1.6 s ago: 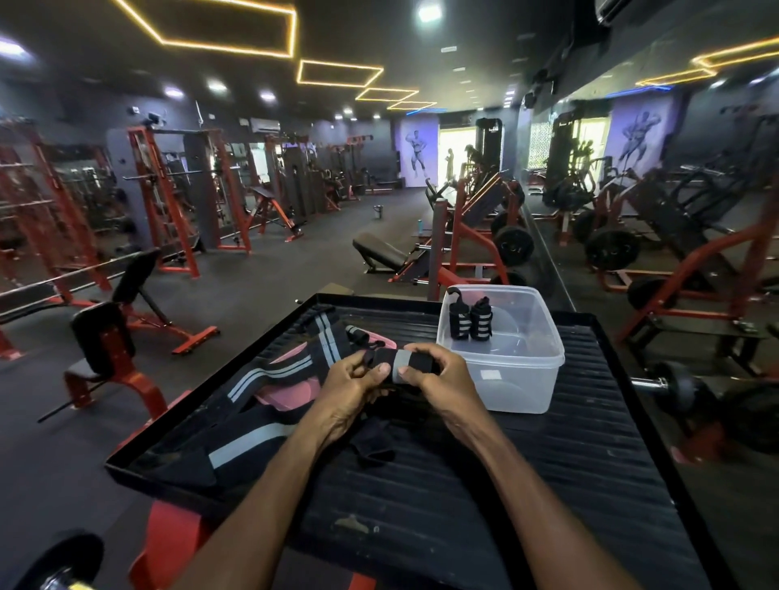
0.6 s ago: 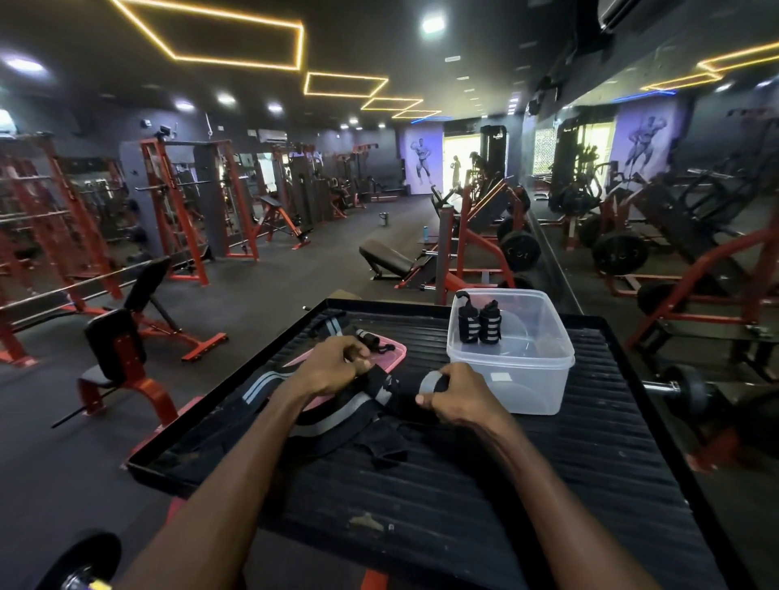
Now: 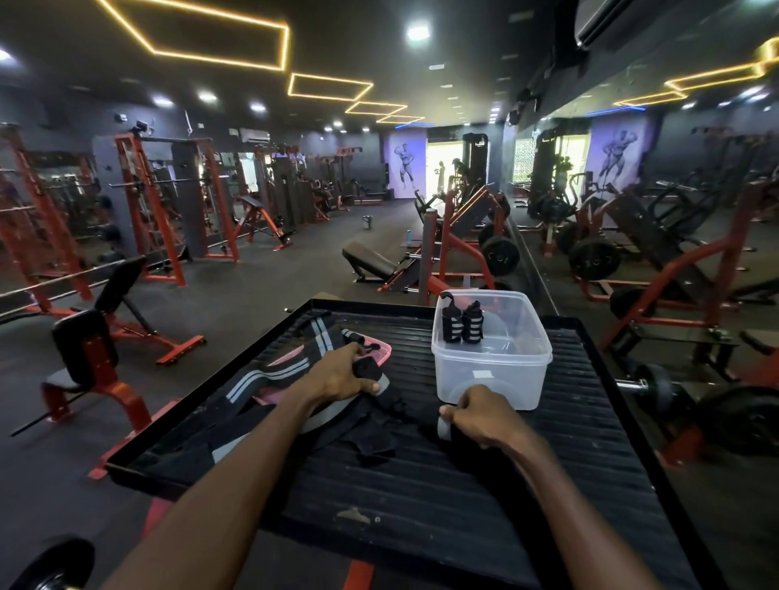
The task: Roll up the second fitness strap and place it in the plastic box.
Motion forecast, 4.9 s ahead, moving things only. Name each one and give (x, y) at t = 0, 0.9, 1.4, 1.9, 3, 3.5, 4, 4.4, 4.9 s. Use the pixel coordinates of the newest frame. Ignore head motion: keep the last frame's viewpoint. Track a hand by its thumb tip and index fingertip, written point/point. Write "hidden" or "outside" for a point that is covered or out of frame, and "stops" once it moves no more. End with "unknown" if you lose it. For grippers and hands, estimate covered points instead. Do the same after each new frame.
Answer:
black wrist strap with one grey stripe: (323, 416) (379, 436) (393, 403) (429, 435) (437, 421) (434, 410) (420, 399) (414, 395) (390, 388)
left hand: (378, 389)/(365, 359) (406, 303)/(397, 323) (406, 313)/(410, 330) (407, 336)/(404, 342) (423, 326)/(428, 319) (416, 313)/(423, 304) (401, 306)/(409, 298) (392, 315)/(397, 302) (383, 316)/(388, 310)
right hand: (443, 406)/(459, 424) (415, 314)/(408, 312) (419, 309)/(408, 313) (422, 331)/(429, 359) (442, 326)/(438, 321) (440, 314)/(435, 308) (426, 308)/(420, 299) (411, 303)/(408, 308) (405, 311)/(400, 308)

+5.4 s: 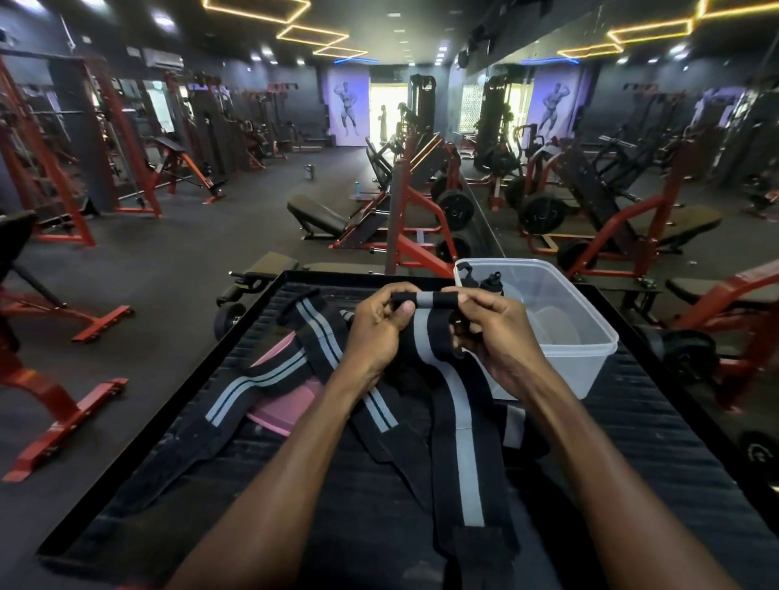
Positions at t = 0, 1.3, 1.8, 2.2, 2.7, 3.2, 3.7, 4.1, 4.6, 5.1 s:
black wrist strap with one grey stripe: (461, 408) (445, 412) (435, 411) (436, 410) (430, 402) (435, 394) (436, 382) (433, 363) (436, 353) (434, 343)
left hand: (411, 308)/(425, 296) (421, 306)/(435, 295) (417, 305)/(427, 291) (418, 303)/(429, 294) (423, 311)/(427, 297) (423, 309)/(434, 307) (424, 313)/(429, 308) (420, 307)/(425, 303) (425, 309)/(429, 303) (432, 299)/(434, 302)
right hand: (459, 297)/(441, 298) (448, 301)/(442, 293) (448, 299)/(442, 294) (443, 303)/(438, 293) (440, 309)/(439, 289) (444, 309)/(442, 297) stops

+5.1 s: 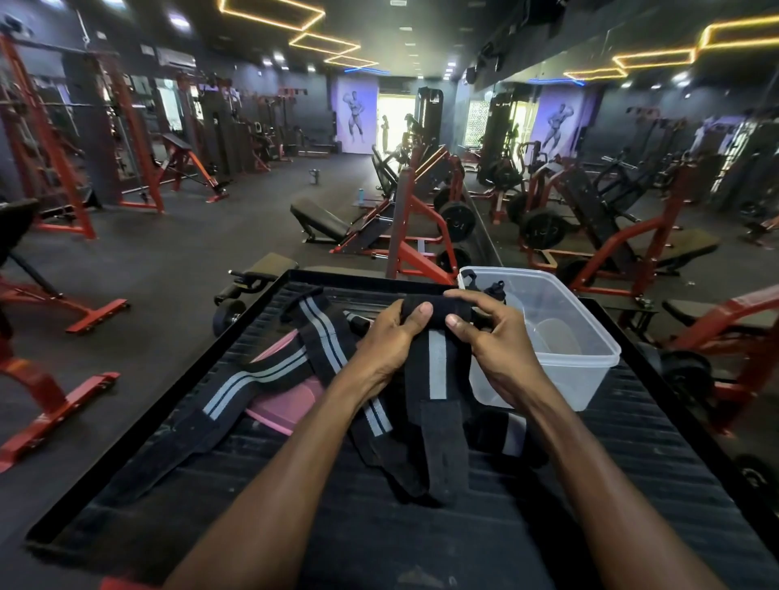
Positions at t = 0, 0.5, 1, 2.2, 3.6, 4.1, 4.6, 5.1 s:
black wrist strap with one grey stripe: (437, 347) (431, 338) (436, 327) (427, 315) (437, 311) (486, 273) (486, 309) (486, 306)
left hand: (437, 302)/(438, 306) (432, 295)/(431, 305) (431, 303)/(437, 309) (430, 313)/(430, 305) (434, 326)/(435, 295) (443, 313)/(444, 298) (489, 329)/(479, 311) (490, 327)/(478, 310)
right hand: (448, 319)/(446, 296) (445, 319)/(443, 298) (442, 331)/(443, 298) (435, 325)/(438, 292) (434, 319)/(443, 299) (486, 281)/(493, 258) (478, 323)/(485, 306) (486, 315)/(491, 304)

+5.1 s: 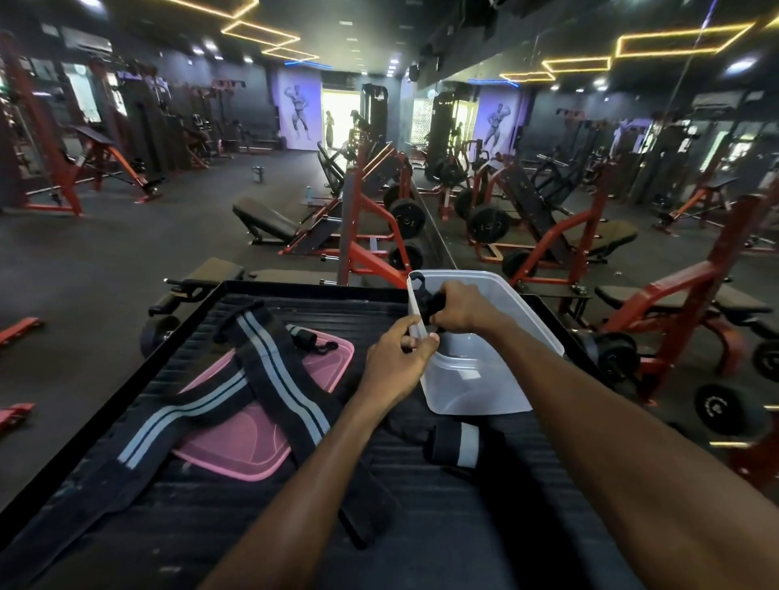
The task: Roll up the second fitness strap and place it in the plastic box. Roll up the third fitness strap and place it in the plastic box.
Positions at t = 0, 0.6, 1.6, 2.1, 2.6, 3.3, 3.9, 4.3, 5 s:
black wrist strap with one grey stripe: (466, 445) (479, 450) (482, 305) (455, 315) stops
black wrist strap with two grey stripes: (296, 395) (296, 395) (296, 395) (296, 395) (296, 395) (296, 395) (289, 432) (310, 415) (389, 472)
left hand: (439, 336)/(427, 317) (438, 334)/(428, 320) (439, 335)/(426, 315) (437, 334)/(425, 316) (438, 334)/(426, 315) (350, 322)/(358, 327) (296, 390)/(290, 377) (280, 343)/(271, 353) (330, 368)/(335, 366)
right hand: (436, 319)/(440, 307) (460, 463)/(462, 422) (475, 315)/(484, 293) (464, 320)/(458, 309) (456, 330)/(457, 303) (397, 294)/(386, 299) (306, 417)/(317, 413) (328, 393)/(330, 384) (367, 383)/(366, 392)

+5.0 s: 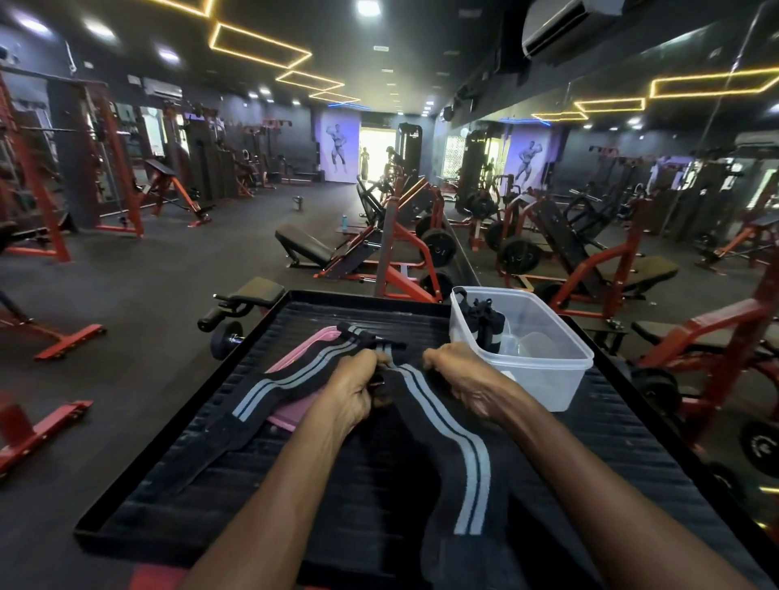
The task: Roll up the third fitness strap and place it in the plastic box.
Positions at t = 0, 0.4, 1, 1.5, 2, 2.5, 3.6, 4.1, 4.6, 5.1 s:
black wrist strap with two grey stripes: (448, 428) (422, 481) (419, 481) (419, 479) (418, 484) (414, 491) (412, 483) (410, 475) (416, 474) (412, 466)
left hand: (390, 359)/(393, 358) (399, 358)/(401, 357) (412, 371)/(413, 372) (404, 372)/(408, 371) (398, 376)/(402, 371) (401, 376)/(402, 372) (404, 366)/(407, 369) (405, 371)/(409, 364) (408, 378)/(412, 374) (405, 375)/(406, 373)
right hand: (425, 369)/(425, 373) (418, 365)/(428, 376) (415, 373)/(420, 377) (411, 377)/(414, 373) (408, 379)/(411, 374) (407, 375)/(408, 373) (410, 374)/(403, 370) (412, 376)/(412, 366) (413, 381)/(412, 373) (424, 375)/(420, 368)

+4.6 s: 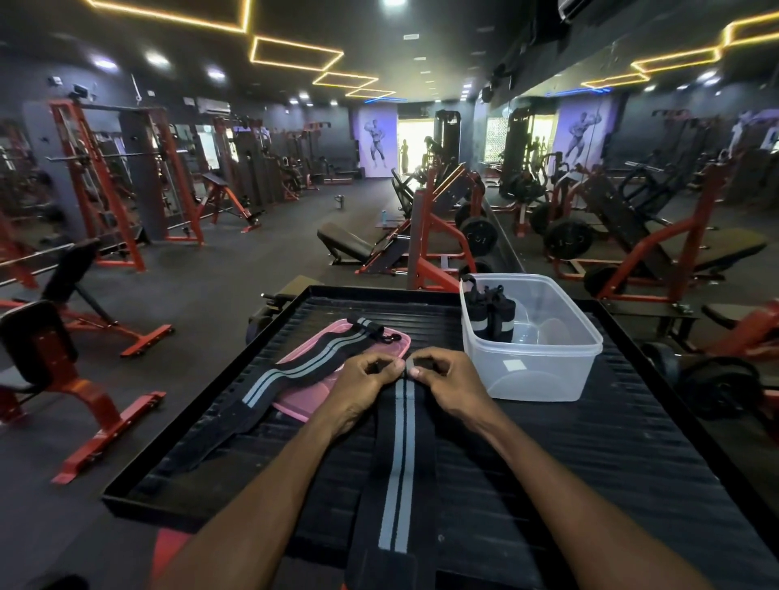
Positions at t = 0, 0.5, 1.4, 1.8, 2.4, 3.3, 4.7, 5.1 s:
black wrist strap with two grey stripes: (402, 460) (398, 452) (393, 432) (388, 435) (389, 431) (401, 413) (408, 393) (408, 381)
right hand: (408, 370)/(404, 362) (419, 363)/(413, 357) (416, 368)/(412, 353) (416, 354)/(412, 367) (413, 353)/(416, 368) (416, 349)/(413, 361) (417, 356)/(416, 363) (416, 355)/(414, 360)

